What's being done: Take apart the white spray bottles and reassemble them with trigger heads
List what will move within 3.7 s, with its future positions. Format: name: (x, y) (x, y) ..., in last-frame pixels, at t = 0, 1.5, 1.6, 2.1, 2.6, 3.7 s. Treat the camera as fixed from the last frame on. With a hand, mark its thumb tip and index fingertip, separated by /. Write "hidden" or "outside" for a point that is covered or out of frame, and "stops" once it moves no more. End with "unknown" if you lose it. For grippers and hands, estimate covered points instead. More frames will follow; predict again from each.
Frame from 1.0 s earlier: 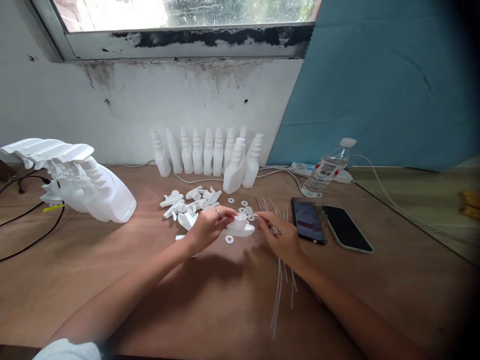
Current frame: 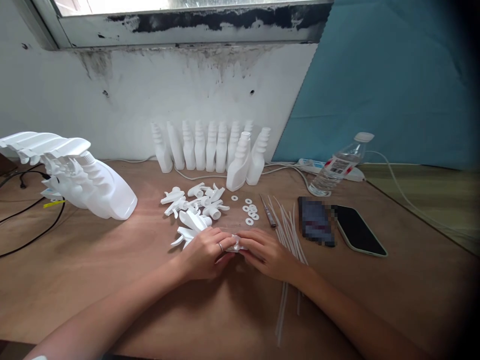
left hand: (231, 253)/(238, 244) (232, 249)/(235, 236) (232, 249)/(236, 238) (232, 248)/(238, 239) (233, 249)/(238, 238) (232, 251)/(238, 232)
right hand: (244, 250)/(234, 244) (247, 244)/(238, 234) (262, 227)/(258, 224) (289, 232)/(300, 242) (273, 220)/(275, 220) (243, 234)/(240, 238)

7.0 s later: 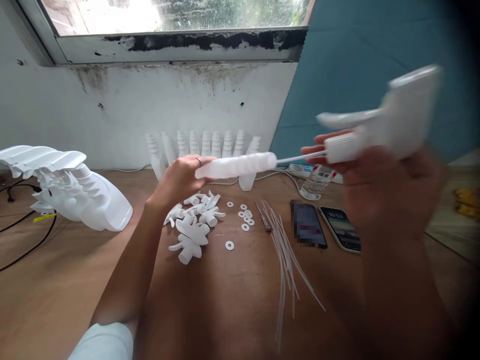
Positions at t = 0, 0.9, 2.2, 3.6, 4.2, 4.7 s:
white trigger spray head: hidden (245, 168) (240, 174) (244, 179) stops
white plastic bottle: (231, 167) (236, 215) (231, 219) (234, 224) stops
left hand: (210, 180)/(215, 160) (232, 206)/(235, 187) (237, 174)/(242, 165) (242, 180)/(249, 170) (241, 180)/(248, 168) (174, 141)/(181, 124)

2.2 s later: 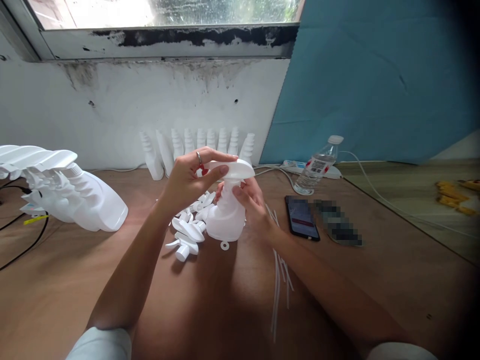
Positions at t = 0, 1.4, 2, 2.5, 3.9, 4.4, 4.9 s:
white trigger spray head: (234, 171) (238, 175) (236, 175) (237, 174) (98, 157) (84, 158) (81, 159)
white plastic bottle: (227, 215) (230, 220) (229, 220) (232, 222) (122, 200) (118, 203) (125, 202)
left hand: (231, 170)/(235, 161) (236, 176)/(242, 166) (234, 176)/(241, 164) (166, 137)/(172, 119) (109, 157)/(92, 152) (90, 156)/(76, 157) (157, 195)/(148, 174)
right hand: (230, 187)/(228, 177) (232, 190)/(228, 190) (225, 190)/(224, 193) (224, 201)/(220, 195) (323, 168)/(303, 172) (326, 169)/(301, 186) (258, 215)/(252, 222)

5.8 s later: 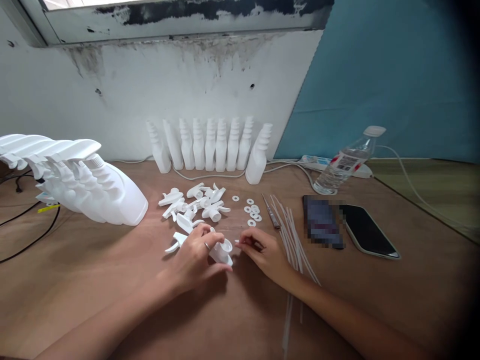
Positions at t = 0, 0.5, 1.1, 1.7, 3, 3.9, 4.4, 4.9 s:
small white ring gasket: (238, 242) (229, 255) (228, 249) (227, 249) hidden hidden hidden hidden
left hand: (227, 265)/(223, 240) (228, 271)/(228, 247) (228, 270)/(231, 257) (231, 269)/(232, 251) (229, 271)/(227, 243) (227, 266)/(229, 243) (227, 265)/(229, 247) (227, 265)/(230, 248)
right hand: (237, 243)/(243, 246) (239, 262)/(231, 262) (237, 261)/(227, 255) (233, 259)/(223, 253) (246, 250)/(233, 239) (292, 235)/(302, 243) (293, 248)/(300, 253) unknown

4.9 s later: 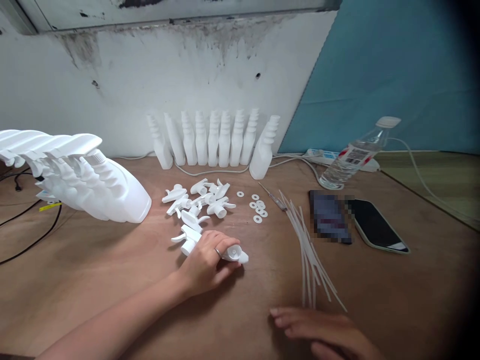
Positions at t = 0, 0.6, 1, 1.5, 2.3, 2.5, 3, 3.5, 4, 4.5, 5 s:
thin translucent dip tube: hidden hidden hidden (304, 201) (315, 226) (308, 227) (309, 235) (254, 202) (243, 215) (289, 205) (308, 213)
bunch of translucent dip tubes: (302, 240) (303, 222) (303, 226) (308, 228) stops

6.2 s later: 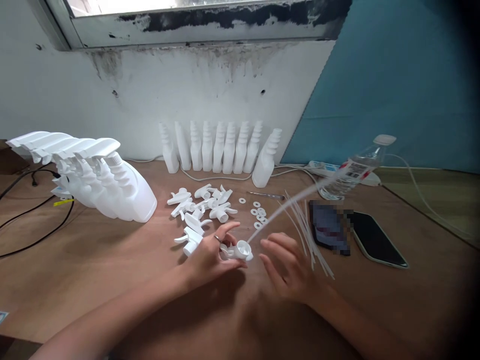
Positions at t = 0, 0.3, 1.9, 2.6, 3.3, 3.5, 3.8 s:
white trigger spray head: (237, 251) (272, 246) hidden (274, 184) (257, 183) (253, 181) (253, 183)
white plastic bottle: (265, 161) (265, 161) (262, 197) (246, 228) (240, 232) stops
thin translucent dip tube: (300, 196) (335, 200) hidden hidden hidden hidden hidden
left hand: (245, 264)/(239, 224) (274, 236)/(275, 203) (233, 195)/(255, 182) (261, 197)/(267, 160) (239, 178)/(240, 177) (237, 178)/(237, 179) (237, 182)/(237, 185)
right hand: (264, 256)/(255, 244) (284, 238)/(274, 230) unknown

